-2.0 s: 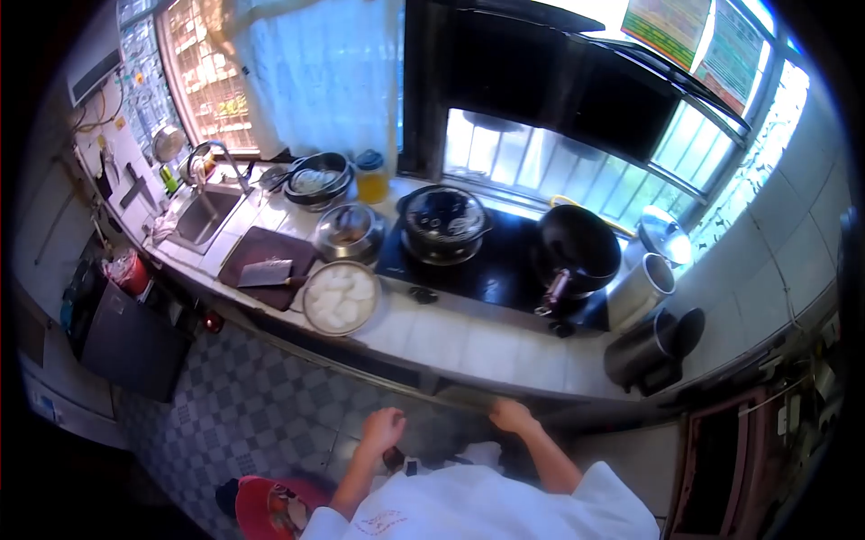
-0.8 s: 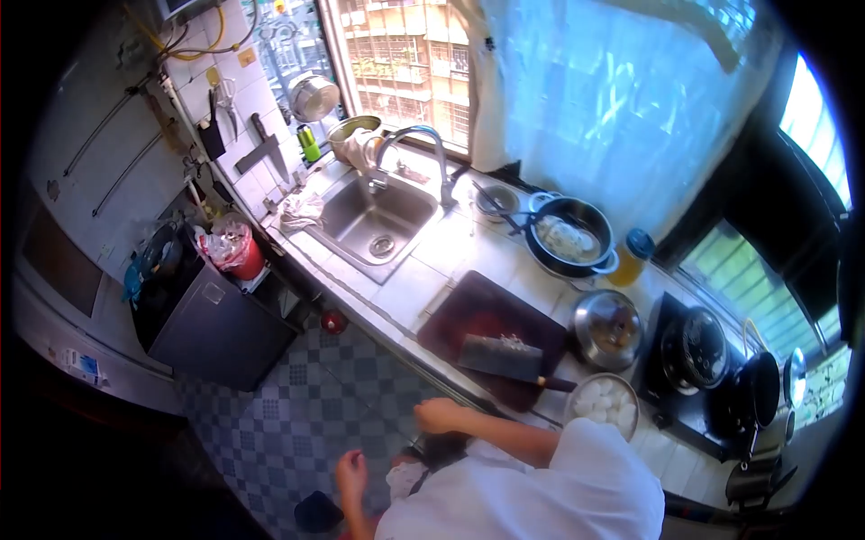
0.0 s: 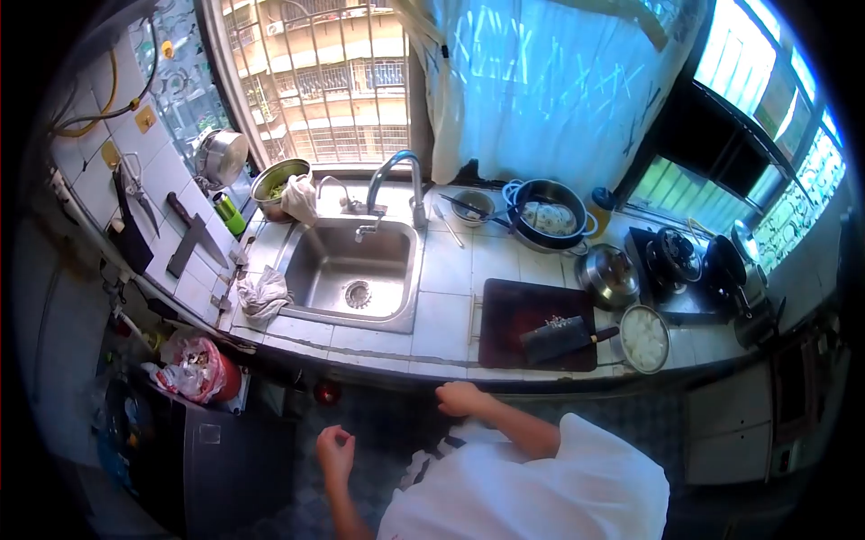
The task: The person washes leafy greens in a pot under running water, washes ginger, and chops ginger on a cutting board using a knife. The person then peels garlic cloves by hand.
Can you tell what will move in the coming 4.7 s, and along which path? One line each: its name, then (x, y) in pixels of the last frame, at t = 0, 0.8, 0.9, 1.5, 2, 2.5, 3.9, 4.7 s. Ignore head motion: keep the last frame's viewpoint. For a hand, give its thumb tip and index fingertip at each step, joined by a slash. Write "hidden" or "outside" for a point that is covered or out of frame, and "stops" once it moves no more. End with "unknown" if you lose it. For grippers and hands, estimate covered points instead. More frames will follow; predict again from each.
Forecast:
beige dishcloth: (300, 197) (300, 197) (300, 197) (300, 200) (288, 201) (254, 244) (339, 183) (340, 205)
left hand: (352, 440)/(346, 440) (332, 459)/(325, 462) (332, 453)/(326, 455) (279, 378)/(279, 379) (267, 356)/(267, 358) (246, 334)/(242, 325) (277, 239)/(278, 229) (293, 208)/(295, 213)
right hand: (441, 408)/(445, 401) (410, 377)/(413, 369) (407, 372)/(410, 364) (301, 216)/(312, 201) (281, 172)/(281, 177) (237, 214)/(246, 216) (360, 178)/(359, 182) (365, 314)/(366, 315)

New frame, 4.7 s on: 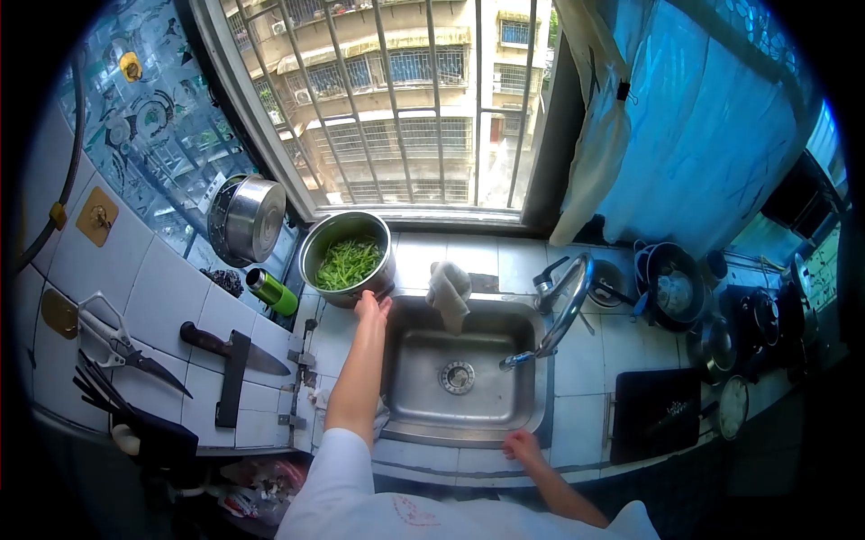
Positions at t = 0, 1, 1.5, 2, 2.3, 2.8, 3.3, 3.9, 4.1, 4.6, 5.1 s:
steel pot with two handles: (347, 258) (404, 434) (502, 464) (533, 452) stops
leafy greens: (346, 263) (406, 446) (500, 472) (531, 456) stops
left hand: (372, 290)/(373, 292) (368, 483)/(379, 463) (445, 508)/(456, 495) (467, 481)/(468, 471) (499, 457)/(499, 449) (548, 445)/(550, 436) (546, 438)/(543, 435) (270, 493)/(262, 492) (262, 509)/(256, 506) (389, 462)/(389, 458) (427, 448)/(428, 441)
right hand: (503, 440)/(503, 439) (469, 438)/(481, 437) (563, 465)/(569, 462) (546, 427)/(544, 424) (550, 436)/(550, 435) (561, 436)/(563, 436) (542, 443)/(545, 429) (579, 438)/(581, 434) (587, 403)/(588, 400) (519, 454)/(517, 448) (564, 430)/(563, 432)

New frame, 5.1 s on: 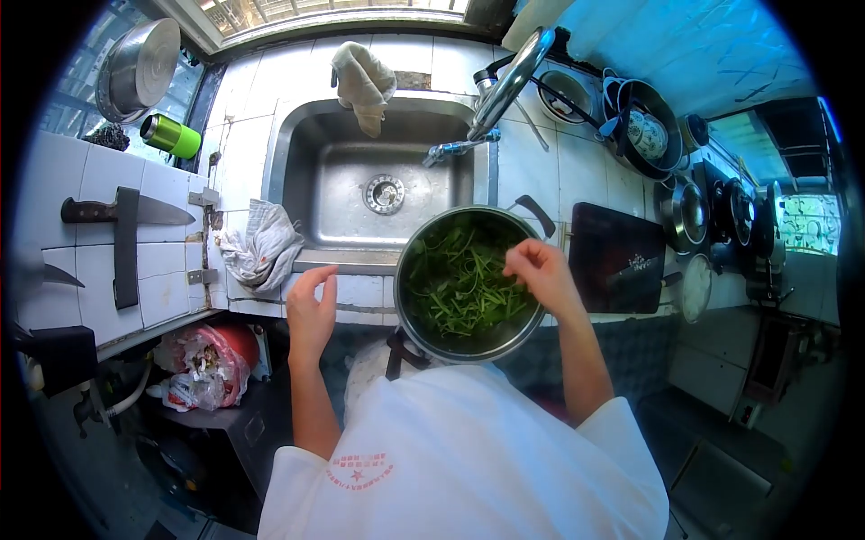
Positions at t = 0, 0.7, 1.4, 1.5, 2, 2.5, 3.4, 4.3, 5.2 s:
steel pot with two handles: (472, 285) (472, 285) (472, 285) (472, 285) (472, 285) (458, 274) (386, 200) stops
leafy greens: (468, 286) (468, 286) (468, 286) (468, 286) (468, 286) (452, 277) (380, 195) (359, 177) (359, 177)
left hand: (331, 277)/(333, 267) (425, 157)/(428, 158) (387, 149)/(404, 146) (391, 161)/(405, 153) (423, 183)/(423, 186) (389, 277)/(373, 264) (336, 186)/(334, 187) (348, 177)/(343, 164) (347, 207)/(350, 202)
right hand: (511, 254)/(509, 257) (518, 50)/(510, 52) (378, 147)/(385, 149) (385, 162)/(390, 157) (484, 201)/(490, 184) (491, 211)/(507, 185) (420, 165)/(435, 145) (376, 174)/(378, 171) (355, 202)/(350, 205)

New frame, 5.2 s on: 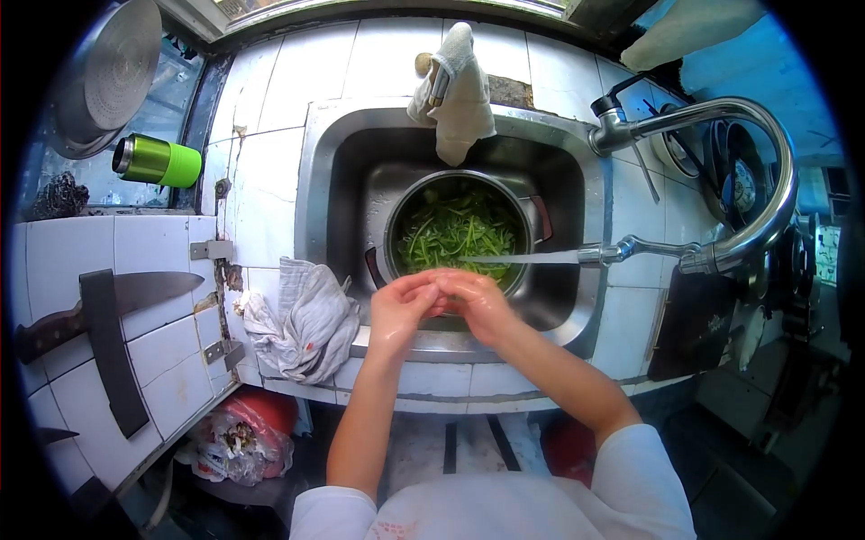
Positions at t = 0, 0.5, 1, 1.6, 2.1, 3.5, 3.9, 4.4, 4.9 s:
leafy greens: (457, 239) (447, 243) (455, 243) (460, 251) (472, 254) (487, 225) (453, 249) (439, 273) (447, 255)
left hand: (435, 286)/(433, 273) (212, 460)/(204, 457) (220, 469)/(206, 466) (421, 263)/(411, 242) (450, 261)/(459, 217) (458, 225)/(436, 205) (416, 255)/(395, 249) (454, 241)/(427, 243) (433, 244)/(408, 244)
right hand: (445, 278)/(435, 278) (455, 260)/(449, 226) (467, 262)/(451, 243) (491, 275)/(486, 221) (481, 253)/(477, 215) (491, 254)/(511, 222) (456, 211)/(478, 208) (427, 236)/(411, 253) (434, 230)/(428, 241)

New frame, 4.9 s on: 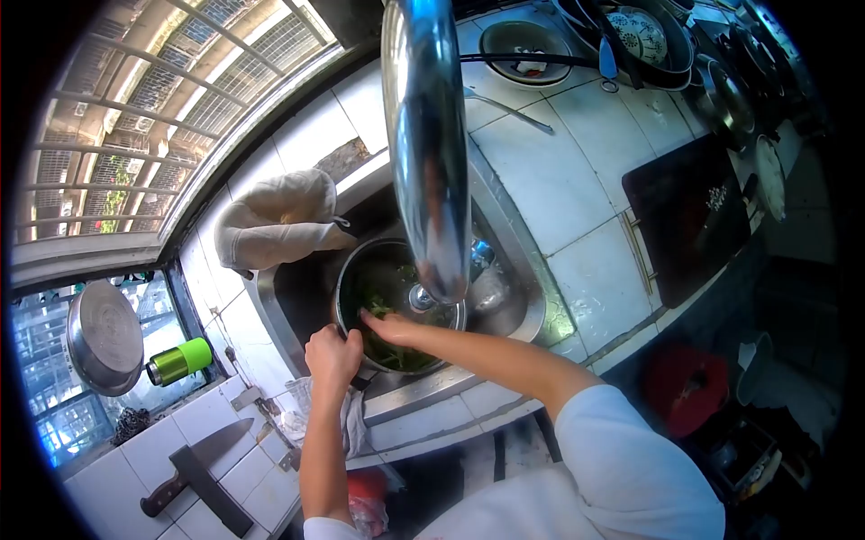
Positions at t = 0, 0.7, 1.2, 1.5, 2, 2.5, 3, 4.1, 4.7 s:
steel pot with two handles: (399, 306) (380, 323) (363, 348) (353, 355) (375, 345) (416, 282) (422, 276) (416, 286) (416, 286)
leafy greens: (385, 321) (385, 342) (368, 378) (365, 374) (361, 366) (417, 293) (400, 280) (405, 288) (396, 272)
left hand: (351, 332)/(340, 339) (347, 331)/(329, 342) (369, 326)/(344, 332) (368, 332)/(341, 333) (344, 326)/(321, 337) (371, 326)/(369, 337) (382, 327)/(377, 333) (386, 306)/(374, 288) (400, 275)/(414, 264)
right hand: (359, 312)/(376, 312) (361, 289)/(368, 284) (321, 331)/(331, 316) (292, 346)/(305, 323) (320, 328)/(336, 299) (404, 277)/(404, 253) (408, 287)/(389, 271) (417, 281)/(418, 235) (388, 316)/(388, 291)

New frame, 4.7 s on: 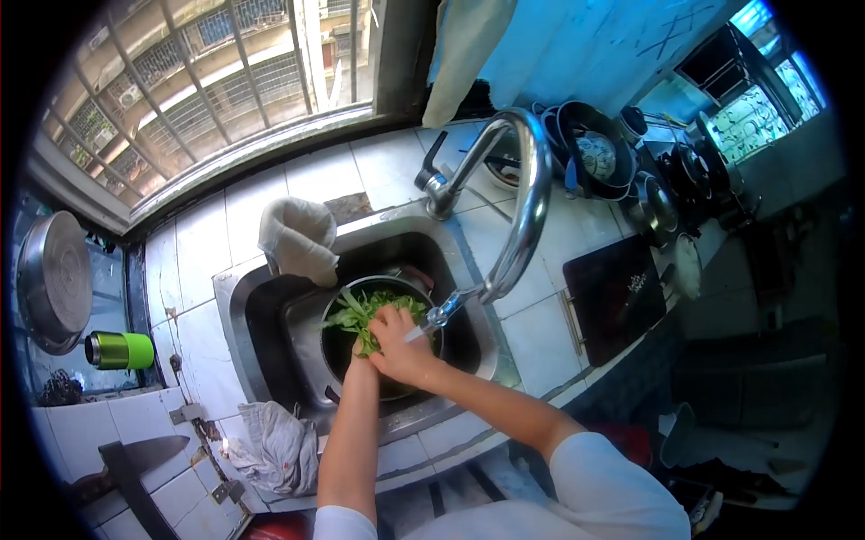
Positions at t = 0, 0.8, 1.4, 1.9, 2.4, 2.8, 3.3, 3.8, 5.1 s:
leafy greens: (372, 316) (383, 339) (402, 337) (381, 340) (384, 345) (373, 344) (368, 343) (373, 351) (386, 344)
left hand: (366, 324)/(379, 317) (394, 352)/(397, 318) (389, 344)/(386, 327) (402, 329)/(400, 320) (361, 357)/(354, 349) (346, 378)/(320, 360) (345, 380)/(317, 355) stops
right hand: (373, 347)/(377, 325) (415, 361)/(417, 344) (431, 353)/(434, 343) (426, 361)/(427, 350) (376, 320)/(382, 297) (370, 349)/(365, 331) (386, 362)/(385, 341) (386, 360)/(370, 345) (415, 166)/(426, 142)

